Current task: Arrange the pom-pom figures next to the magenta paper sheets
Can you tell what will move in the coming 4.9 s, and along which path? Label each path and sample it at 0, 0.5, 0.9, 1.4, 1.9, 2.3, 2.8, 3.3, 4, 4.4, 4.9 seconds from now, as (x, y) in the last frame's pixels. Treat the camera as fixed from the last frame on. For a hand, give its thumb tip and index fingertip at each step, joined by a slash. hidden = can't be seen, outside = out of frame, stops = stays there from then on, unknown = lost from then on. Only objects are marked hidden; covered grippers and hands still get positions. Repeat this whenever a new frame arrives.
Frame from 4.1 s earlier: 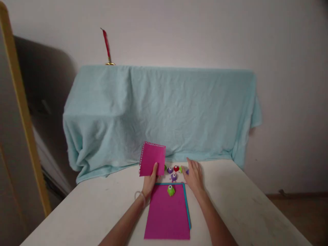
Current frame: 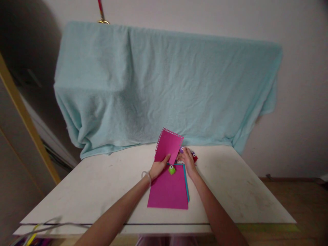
right hand: (184, 148)/(182, 151) (185, 148)/(181, 151) (180, 150)/(178, 151) (177, 153)/(177, 153) stops

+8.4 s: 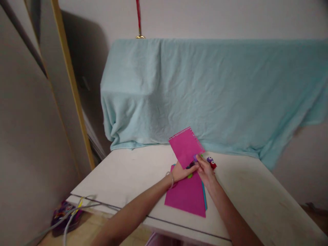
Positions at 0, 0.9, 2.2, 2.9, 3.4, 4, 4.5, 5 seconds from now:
magenta paper sheet with punched edges: (187, 147) (183, 148) (180, 144) (181, 144) (178, 144) (179, 145) (181, 145) (182, 145)
left hand: (198, 166)/(195, 158) (195, 159)/(194, 159) (185, 152)/(186, 159) (185, 154)/(186, 159) (185, 154)/(185, 157) (184, 154)/(183, 156) (184, 153)/(186, 164) (185, 153)/(188, 167)
right hand: (196, 157)/(198, 158) (192, 157)/(193, 157) (195, 155)/(192, 157) (198, 154)/(194, 160) (199, 155)/(193, 158) (204, 153)/(194, 156) (198, 154)/(193, 159) (197, 154)/(193, 160)

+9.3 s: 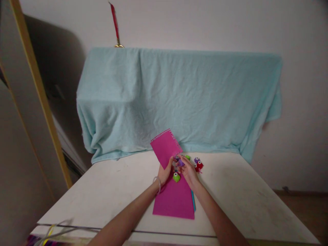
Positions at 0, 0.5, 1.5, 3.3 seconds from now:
magenta paper sheet with punched edges: (166, 147) (169, 147) (175, 146) (173, 148)
purple one-eyed craft punch figure: (180, 163) (180, 163) (188, 161) (184, 165)
right hand: (181, 159)/(179, 156) (179, 160)/(179, 160) (182, 158)/(184, 162) (183, 160)/(180, 161)

